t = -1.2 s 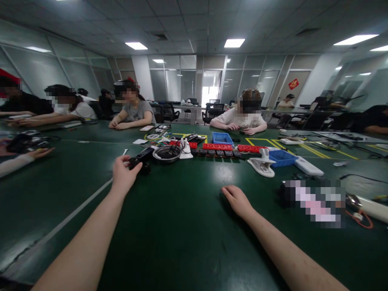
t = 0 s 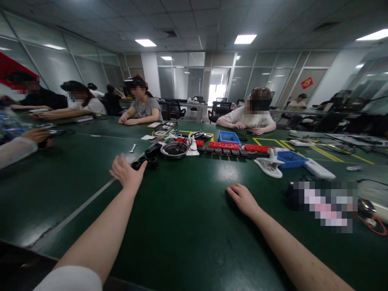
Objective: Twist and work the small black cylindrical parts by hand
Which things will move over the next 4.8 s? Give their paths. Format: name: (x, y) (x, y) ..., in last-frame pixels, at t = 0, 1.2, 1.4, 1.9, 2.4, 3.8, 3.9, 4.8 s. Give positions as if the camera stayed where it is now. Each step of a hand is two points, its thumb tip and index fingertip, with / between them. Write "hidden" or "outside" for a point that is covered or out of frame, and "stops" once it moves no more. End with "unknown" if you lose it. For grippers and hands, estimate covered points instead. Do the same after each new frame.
small black cylindrical part: hidden (294, 196) (291, 191) (217, 188) (231, 211) (221, 205) stops
right hand: (227, 189)/(225, 193) (288, 183)/(298, 190) (284, 180)/(292, 188) (216, 191)/(215, 181) (229, 228)/(223, 193) (216, 215)/(223, 205) stops

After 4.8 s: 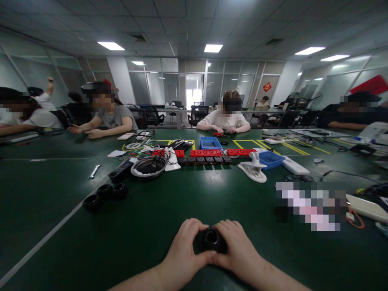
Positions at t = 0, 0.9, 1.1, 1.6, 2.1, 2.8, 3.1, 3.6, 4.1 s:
left hand: (212, 254)/(209, 235) (217, 259)/(214, 237) (215, 258)/(211, 237) (215, 258)/(217, 237) (214, 254)/(212, 233) (215, 260)/(213, 235) (219, 263)/(215, 226) (215, 255)/(213, 236) (214, 258)/(214, 233)
right hand: (208, 259)/(213, 240) (218, 264)/(215, 241) (212, 267)/(217, 240) (224, 266)/(212, 239) (211, 268)/(210, 235) (212, 266)/(215, 239) (216, 269)/(208, 226) (216, 264)/(217, 242) (218, 262)/(208, 231)

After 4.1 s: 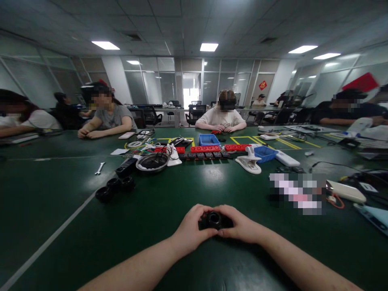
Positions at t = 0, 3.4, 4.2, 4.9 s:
small black cylindrical part: (214, 220) (207, 213) stops
right hand: (220, 236)/(211, 213) (207, 217)/(209, 212) (205, 231)/(210, 212) (205, 228)/(213, 215)

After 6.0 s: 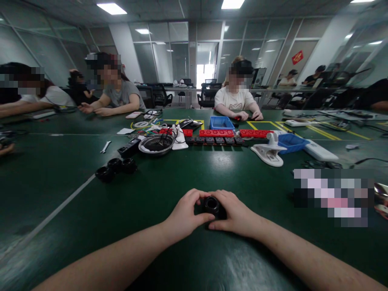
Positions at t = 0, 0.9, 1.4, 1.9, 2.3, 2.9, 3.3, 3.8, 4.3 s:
left hand: (211, 217)/(211, 198) (212, 216)/(214, 197) (210, 215)/(209, 198) (214, 220)/(214, 200) (212, 220)/(208, 201) (217, 229)/(213, 207) (216, 224)/(214, 204) (216, 225)/(213, 205) (215, 226)/(218, 203)
right hand: (211, 227)/(208, 201) (214, 220)/(207, 201) (209, 219)/(216, 206) (216, 220)/(213, 208) (209, 219)/(216, 208) (211, 231)/(217, 213) (214, 231)/(210, 210) (210, 228)/(217, 211) (220, 226)/(211, 210)

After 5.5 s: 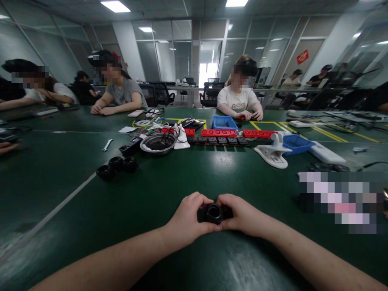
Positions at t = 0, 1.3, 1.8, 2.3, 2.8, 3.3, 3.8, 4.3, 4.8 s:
left hand: (219, 228)/(213, 208) (217, 227)/(211, 201) (217, 226)/(219, 202) (216, 224)/(216, 203) (215, 226)/(220, 204) (215, 224)/(215, 204) (218, 228)/(219, 207) (216, 222)/(218, 202) (218, 228)/(217, 205)
right hand: (218, 229)/(220, 214) (215, 233)/(210, 206) (223, 227)/(215, 214) (216, 233)/(213, 209) (223, 227)/(217, 214) (215, 232)/(211, 206) (221, 228)/(218, 214) (217, 235)/(210, 201) (217, 231)/(218, 215)

